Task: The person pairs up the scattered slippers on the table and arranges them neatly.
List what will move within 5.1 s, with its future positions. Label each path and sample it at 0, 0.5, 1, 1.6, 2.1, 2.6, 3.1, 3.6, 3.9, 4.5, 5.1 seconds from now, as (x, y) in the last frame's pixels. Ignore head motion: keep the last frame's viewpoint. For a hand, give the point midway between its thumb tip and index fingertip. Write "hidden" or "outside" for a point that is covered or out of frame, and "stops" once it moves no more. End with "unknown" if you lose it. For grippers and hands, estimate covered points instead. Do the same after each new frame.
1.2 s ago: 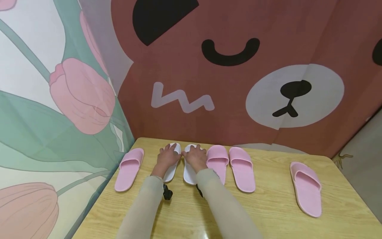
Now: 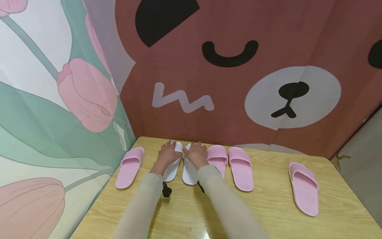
left hand: (180, 148) (180, 146) (177, 145) (176, 145) (174, 146) (171, 147) (165, 150) (161, 151) unknown
right hand: (190, 147) (192, 145) (198, 140) (204, 139) (212, 139) (219, 141) (228, 141) (238, 144) (242, 145) (253, 149) (266, 152)

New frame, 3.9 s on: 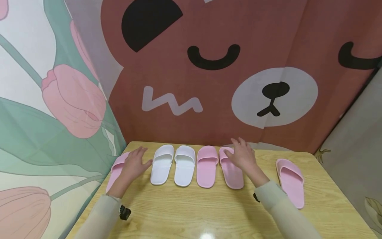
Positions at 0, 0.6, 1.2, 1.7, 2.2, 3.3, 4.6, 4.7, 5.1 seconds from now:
right hand: (230, 144) (241, 147) (253, 149) (261, 153) (269, 155) (285, 157) (282, 161) stops

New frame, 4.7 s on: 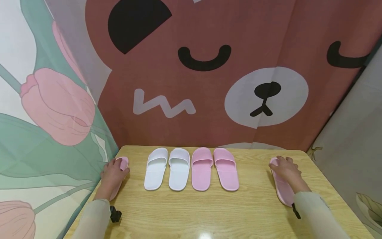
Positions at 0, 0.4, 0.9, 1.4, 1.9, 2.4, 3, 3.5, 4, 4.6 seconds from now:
pink slipper: (115, 179) (115, 178) (115, 178) (115, 178) (115, 178) (115, 178) (116, 177) (122, 175) (127, 173) (133, 172)
left hand: (126, 165) (125, 164) (124, 165) (124, 165) (124, 166) (123, 165) (125, 161) (130, 159) (135, 157) (140, 155)

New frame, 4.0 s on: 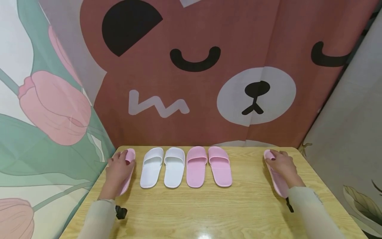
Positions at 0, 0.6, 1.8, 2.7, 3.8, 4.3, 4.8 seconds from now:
pink slipper: (123, 172) (129, 170) (141, 169) (151, 168) (164, 165) (171, 164) (178, 164)
pink slipper: (278, 173) (277, 171) (276, 171) (272, 171) stops
left hand: (131, 156) (136, 154) (149, 152) (159, 152) (173, 148) (178, 148) (187, 148)
right hand: (271, 155) (269, 152) (267, 152) (264, 151) stops

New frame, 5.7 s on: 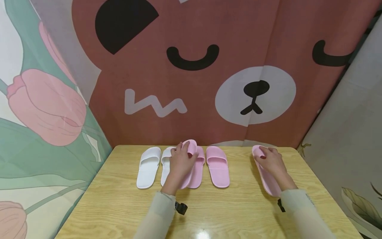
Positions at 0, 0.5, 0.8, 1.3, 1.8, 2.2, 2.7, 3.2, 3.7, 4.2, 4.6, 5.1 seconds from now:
pink slipper: (186, 164) (189, 163) (193, 163) (199, 163) (207, 163) (211, 162) (218, 162) (225, 161) (233, 163) (237, 166) (239, 167) (241, 168)
left hand: (194, 147) (198, 145) (201, 146) (208, 146) (215, 146) (220, 145) (227, 145) (234, 144) (241, 146) (244, 148) (246, 150) (248, 152)

